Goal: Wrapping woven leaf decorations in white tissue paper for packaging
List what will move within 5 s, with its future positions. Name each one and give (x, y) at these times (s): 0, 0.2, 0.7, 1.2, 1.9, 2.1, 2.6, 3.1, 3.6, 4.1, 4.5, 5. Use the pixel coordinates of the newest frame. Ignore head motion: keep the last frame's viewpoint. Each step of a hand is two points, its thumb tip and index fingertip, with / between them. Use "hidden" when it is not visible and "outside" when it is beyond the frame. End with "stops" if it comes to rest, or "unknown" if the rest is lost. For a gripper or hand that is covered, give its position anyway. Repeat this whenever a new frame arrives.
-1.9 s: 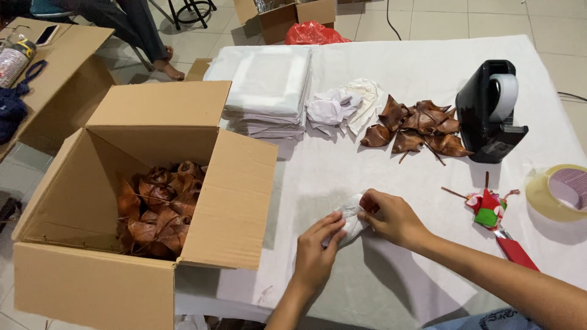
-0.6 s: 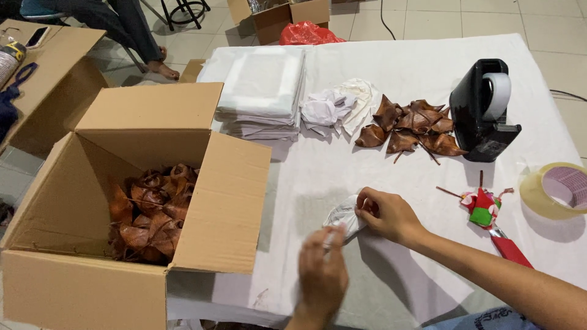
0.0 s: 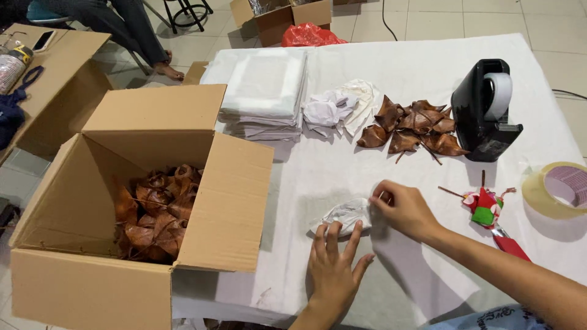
tissue-wrapped leaf decoration: (345, 216) (343, 215) (348, 221) (352, 228) (350, 228) (349, 229) (351, 230) (353, 233) (354, 233) (360, 234) stops
left hand: (372, 252)/(360, 222) (372, 254)/(360, 224) (360, 255)/(361, 236) (368, 255)/(356, 225) (367, 254)/(352, 232) (366, 255)/(352, 229) (362, 259)/(353, 234) (362, 257)/(352, 236) (357, 254)/(354, 225) (365, 256)/(361, 228) (361, 254)/(367, 233) (359, 259)/(367, 233)
right hand: (372, 200)/(374, 202) (368, 199)/(360, 185) (354, 221)/(348, 205) (353, 212)/(355, 213) (357, 221)/(353, 219) (356, 227)/(351, 222) (360, 221)/(341, 212) (359, 229)/(346, 223) (375, 229)/(371, 239) (395, 186)/(382, 194) (534, 107)/(534, 88) (510, 105)/(526, 104)

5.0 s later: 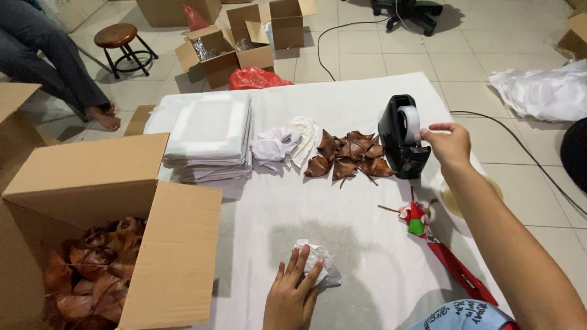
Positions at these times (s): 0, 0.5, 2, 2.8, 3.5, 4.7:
strip of clear tape: (418, 136) (420, 153) (418, 173) (319, 251) (317, 252) hidden
left hand: (318, 288)/(322, 260) (318, 286)/(323, 259) (319, 286)/(325, 261) (319, 287)/(327, 262) (316, 292)/(334, 272) (314, 286)/(317, 258)
right hand: (420, 132)/(431, 130) (432, 159)/(433, 158) (419, 174)/(425, 177) (318, 251)/(329, 243) (317, 248)/(331, 247) (353, 267)/(358, 257)

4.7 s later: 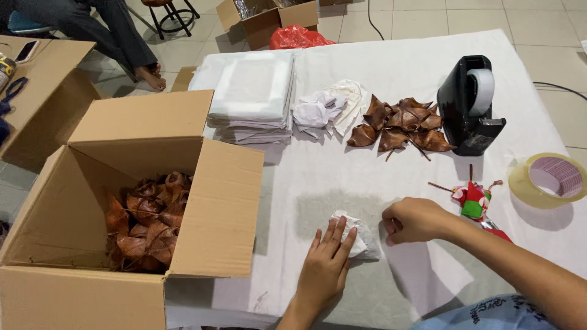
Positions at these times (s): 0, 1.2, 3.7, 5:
tissue-wrapped leaf decoration: (356, 237) (340, 235) hidden hidden
left hand: (349, 256)/(355, 229) (318, 242)/(317, 227) outside outside
right hand: (391, 243)/(398, 233) (344, 228)/(347, 231) unknown

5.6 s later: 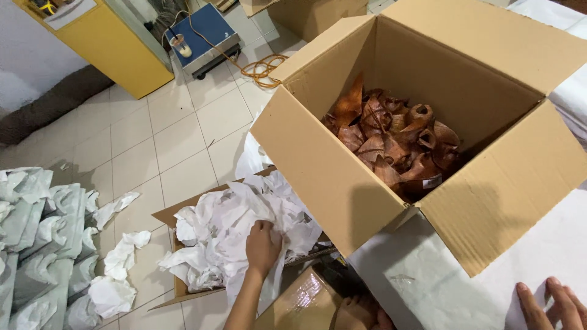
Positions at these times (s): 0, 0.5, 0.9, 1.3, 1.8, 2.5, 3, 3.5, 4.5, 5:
white tissue paper sheet: (252, 229) (241, 229) (320, 227) outside outside outside outside outside outside outside
left hand: (279, 232)/(271, 224) (218, 222)/(214, 230) (298, 212)/(297, 210) outside outside/(541, 307) (502, 247)/(498, 246) outside/(575, 286) outside/(569, 275) outside outside/(583, 268)
right hand: (536, 300)/(523, 286) (511, 327)/(524, 286) outside/(527, 293) outside outside/(553, 325) outside outside outside outside outside

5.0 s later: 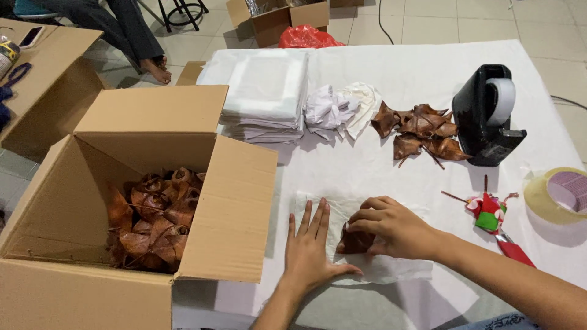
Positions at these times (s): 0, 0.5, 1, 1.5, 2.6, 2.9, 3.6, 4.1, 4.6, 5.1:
white tissue paper sheet: (362, 240) (367, 240) (362, 239) (355, 237) (343, 229) (339, 224) (335, 220) (335, 219) (332, 216) (344, 219)
brown woven leaf decoration: (356, 239) (358, 237) (358, 237) (358, 237) (358, 240) (361, 238) (341, 230) hidden hidden hidden
thin brown stick: (453, 196) (449, 196) (445, 196) (383, 221) hidden hidden hidden hidden hidden hidden
left hand: (360, 274)/(325, 204) (352, 273)/(333, 223) (360, 281)/(361, 272) (364, 289)/(359, 275) (356, 276)/(352, 256) (343, 262)/(355, 254) (341, 241)/(339, 239) (334, 235)/(334, 230) (337, 255)/(356, 219) (365, 248)/(363, 221)
right hand: (364, 252)/(347, 228) (390, 203)/(384, 188) (452, 201)/(456, 199) (386, 223)/(383, 220) (361, 247)/(357, 247) (367, 232)/(362, 236) (365, 229)/(375, 229) (365, 218)/(374, 206) (370, 218)/(377, 211) (390, 207)/(415, 210)

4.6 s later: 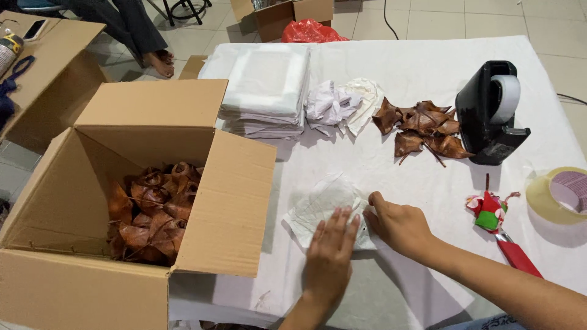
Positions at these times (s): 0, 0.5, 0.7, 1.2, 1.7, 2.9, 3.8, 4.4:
white tissue paper sheet: (332, 213) (344, 215) (344, 215) (340, 213) (341, 213) (330, 212) (330, 216) (346, 211)
left hand: (336, 251)/(355, 216) (364, 245)/(362, 218) (363, 245)/(364, 219) (363, 245)/(366, 221) (370, 250)/(366, 221) (364, 250)/(364, 231) (331, 249)/(309, 240) (332, 241)/(337, 228)
right hand: (370, 215)/(377, 208) (390, 204)/(416, 207) (390, 227)/(420, 230) (392, 213)/(391, 210) (383, 220)/(382, 211) (367, 219)/(365, 219) (350, 237)/(362, 221) (349, 237)/(364, 221)

